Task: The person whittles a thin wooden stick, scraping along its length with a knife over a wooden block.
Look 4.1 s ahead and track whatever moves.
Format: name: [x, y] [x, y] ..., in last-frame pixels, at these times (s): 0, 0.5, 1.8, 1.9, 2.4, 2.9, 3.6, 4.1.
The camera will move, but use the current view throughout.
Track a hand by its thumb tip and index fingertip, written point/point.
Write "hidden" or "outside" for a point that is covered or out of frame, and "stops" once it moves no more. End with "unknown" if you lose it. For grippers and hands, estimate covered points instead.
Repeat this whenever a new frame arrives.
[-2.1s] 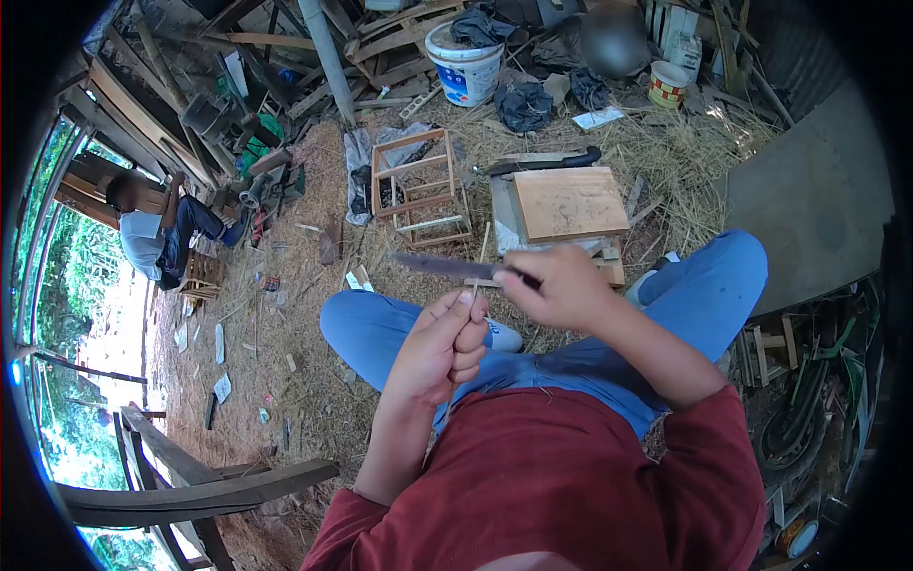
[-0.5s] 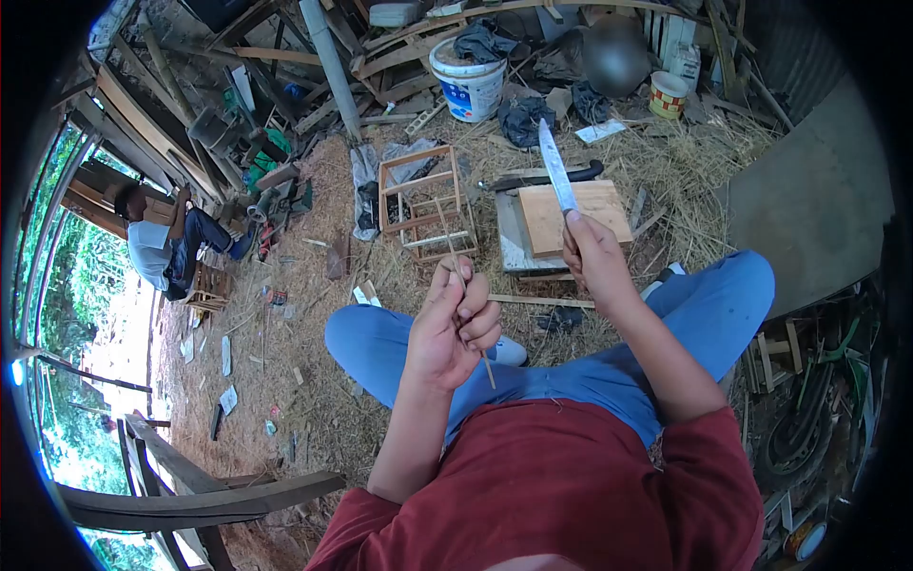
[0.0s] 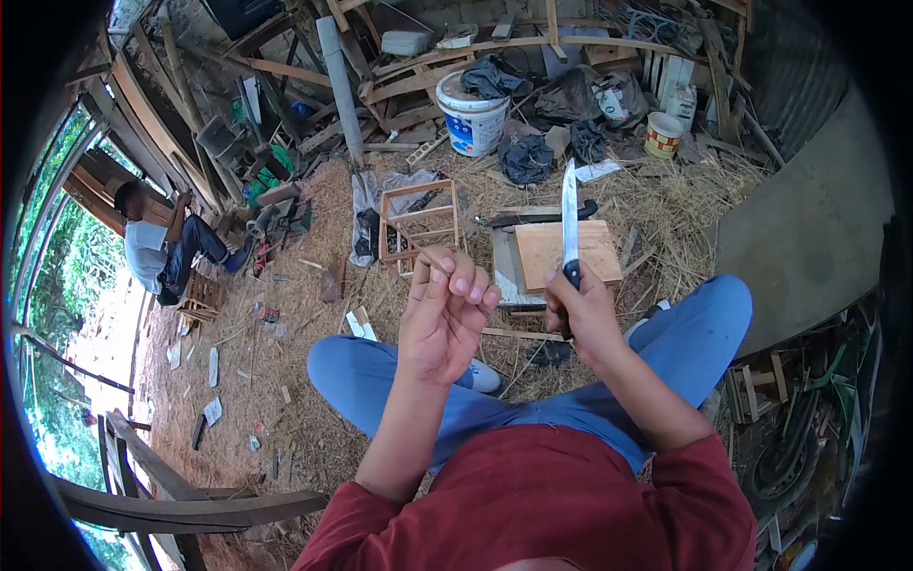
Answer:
small black-handled knife: [571, 240] [547, 252] [538, 215] [532, 227] [521, 227] [511, 231] [506, 242] [508, 247]
thin wooden stick: [454, 285] [472, 261] [511, 210] [511, 209] [510, 209] [507, 216] [517, 226] [519, 223]
left hand: [436, 268]/[445, 267] [442, 236]/[452, 237] [503, 214]/[503, 210] [505, 212]/[504, 208] [507, 210]/[506, 207] [503, 216]/[500, 214] [502, 227]/[501, 223] [505, 225]/[505, 221]
right hand: [548, 273]/[561, 286] [514, 303]/[538, 295] [534, 236]/[539, 249] [530, 244]/[537, 255] [521, 242]/[525, 253] [521, 241]/[513, 258] [514, 242]/[514, 270] [519, 246]/[518, 274]

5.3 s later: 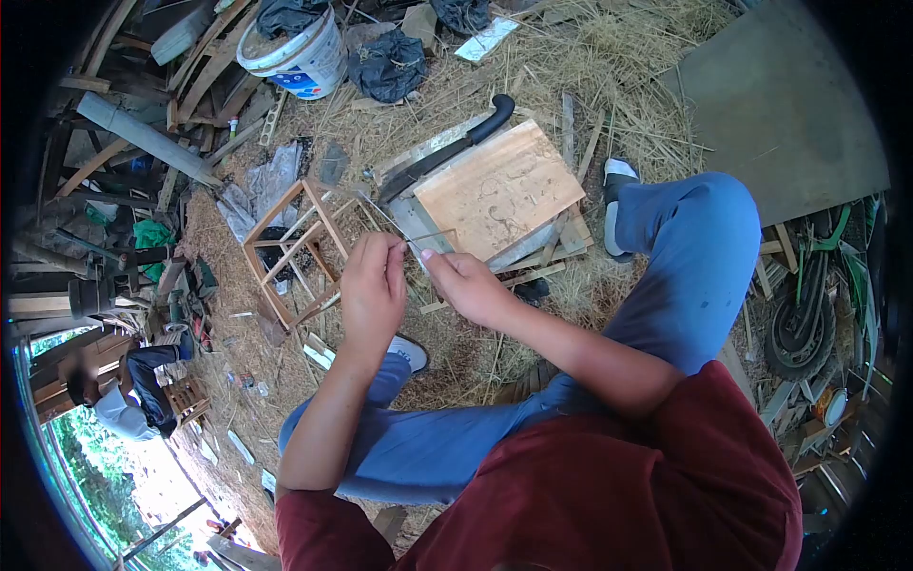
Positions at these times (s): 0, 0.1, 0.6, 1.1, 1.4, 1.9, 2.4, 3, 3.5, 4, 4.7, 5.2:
small black-handled knife: [412, 248] [412, 247] [411, 245] [472, 251] [463, 245] [421, 234] [418, 255] [415, 259] [416, 265] [423, 259] [451, 246] [478, 247]
thin wooden stick: [421, 238] [421, 237] [418, 235] [413, 232] [397, 233] [394, 234] [407, 241] [400, 245] [408, 250] [413, 249] [422, 240] [427, 240]
left hand: [400, 248]/[397, 248] [398, 246]/[395, 246] [397, 244]/[393, 244] [390, 233]/[384, 234] [379, 232]/[371, 232] [385, 238]/[375, 244] [386, 240]/[382, 252] [371, 244]/[377, 257] [388, 254]/[387, 262] [395, 255]/[395, 260] [402, 245]/[401, 250] [405, 246]/[402, 255]
right hand: [427, 252]/[441, 288] [425, 251]/[442, 287] [426, 251]/[446, 287] [480, 253]/[490, 276] [471, 249]/[484, 280] [438, 248]/[452, 285] [419, 259]/[440, 289] [421, 269]/[445, 293] [419, 268]/[442, 293] [428, 270]/[447, 289] [459, 255]/[477, 275] [482, 252]/[498, 265]

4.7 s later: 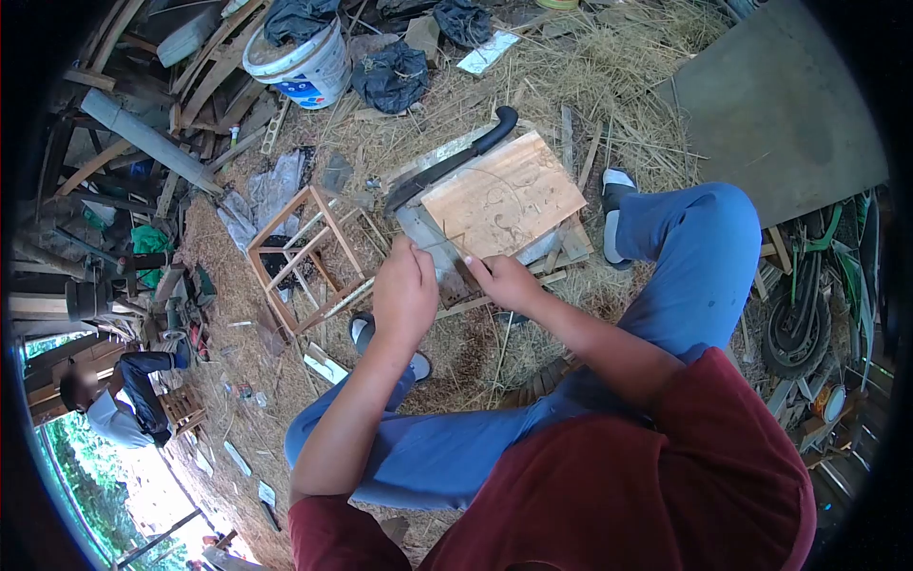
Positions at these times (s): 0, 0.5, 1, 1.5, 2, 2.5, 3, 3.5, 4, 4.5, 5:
small black-handled knife: [459, 253] [484, 254] [447, 249] [433, 256] [462, 244] [439, 248] [478, 250] [430, 252] [450, 245] [447, 243] [426, 252]
right hand: [468, 261]/[484, 282] [489, 258]/[504, 272] [453, 254]/[473, 283] [439, 256]/[454, 289] [468, 245]/[475, 274] [443, 253]/[455, 285] [485, 255]/[489, 274] [437, 257]/[454, 290] [458, 254]/[471, 283] [455, 248]/[465, 278] [435, 255]/[455, 291]

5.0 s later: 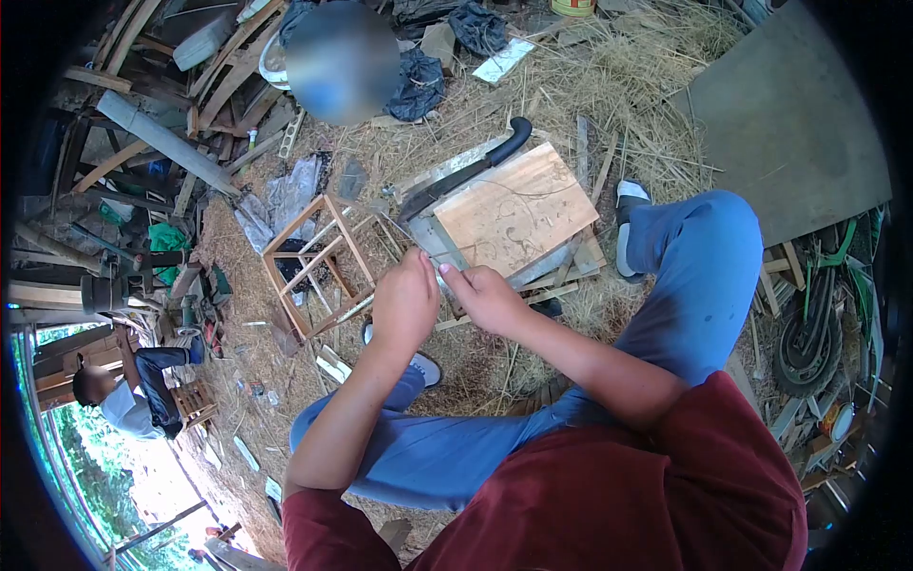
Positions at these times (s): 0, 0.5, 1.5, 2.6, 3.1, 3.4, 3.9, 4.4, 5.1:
small black-handled knife: [435, 266] [489, 262] [458, 265] [441, 266] [477, 266] [442, 260] [472, 260] [444, 259] [492, 262]
right hand: [443, 269]/[463, 304] [494, 267]/[504, 290] [467, 277]/[475, 292] [452, 282]/[465, 302] [483, 272]/[494, 291] [455, 276]/[473, 295] [482, 270]/[496, 282] [459, 277]/[476, 292] [500, 270]/[520, 285]

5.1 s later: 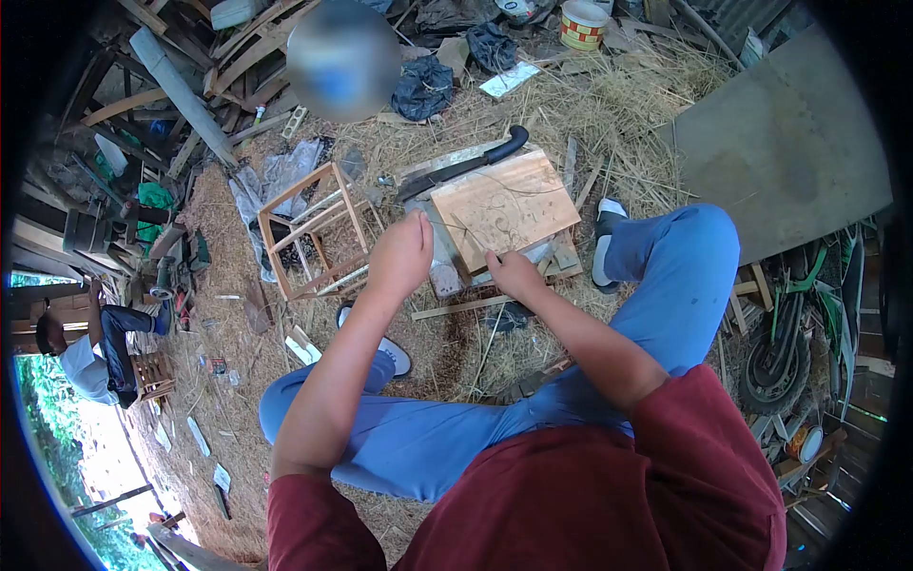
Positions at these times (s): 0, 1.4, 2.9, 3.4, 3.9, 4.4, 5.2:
small black-handled knife: [481, 246] [441, 251] [443, 237] [445, 237] [450, 238] [461, 249] [458, 241]
left hand: [426, 217]/[419, 230] [431, 222]/[423, 241] [442, 220]/[435, 237] [439, 223]/[432, 238] [450, 227]/[441, 244] [442, 219]/[434, 236] [426, 197]/[418, 222]
right hand: [488, 252]/[503, 271] [450, 248]/[456, 266] [452, 239]/[459, 263] [453, 241]/[461, 267] [462, 245]/[467, 268] [471, 248]/[477, 266] [469, 245]/[475, 269]

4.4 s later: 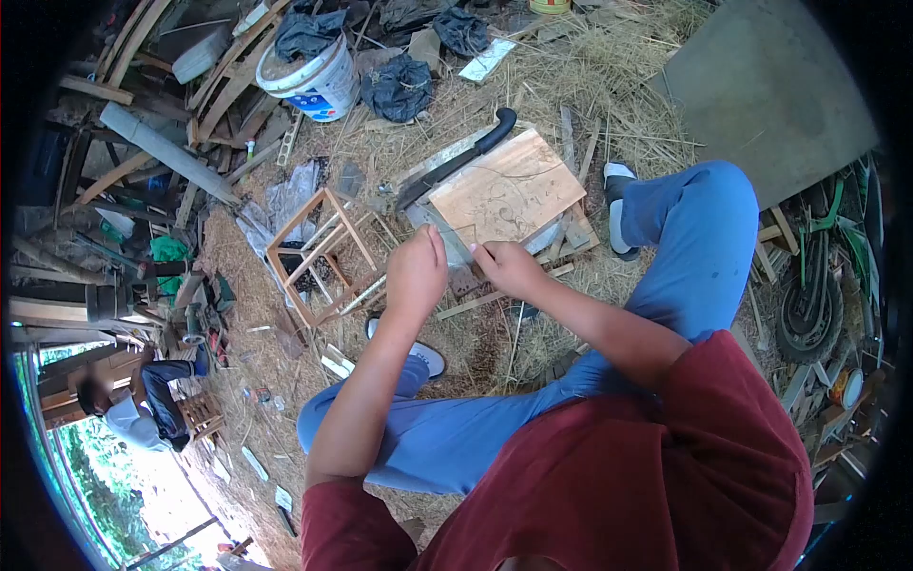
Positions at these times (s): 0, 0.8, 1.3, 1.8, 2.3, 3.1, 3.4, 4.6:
small black-handled knife: [465, 250] [460, 243] [476, 237] [472, 236] [487, 240] [477, 239] [494, 245] [438, 50]
thin wooden stick: [449, 230] [439, 223] [439, 219] [433, 224] [439, 225] [430, 225] [433, 230] [363, 166]
left hand: [435, 230]/[432, 247] [415, 210]/[414, 235] [412, 205]/[414, 230] [410, 208]/[410, 237] [416, 213]/[419, 240] [406, 214]/[409, 238] [403, 217]/[406, 235] [303, 218]/[320, 248]
right hand: [474, 248]/[485, 263] [472, 246]/[483, 266] [484, 245]/[495, 262] [478, 244]/[490, 265] [489, 245]/[498, 261] [481, 250]/[495, 266] [491, 250]/[506, 263] [429, 108]/[429, 103]

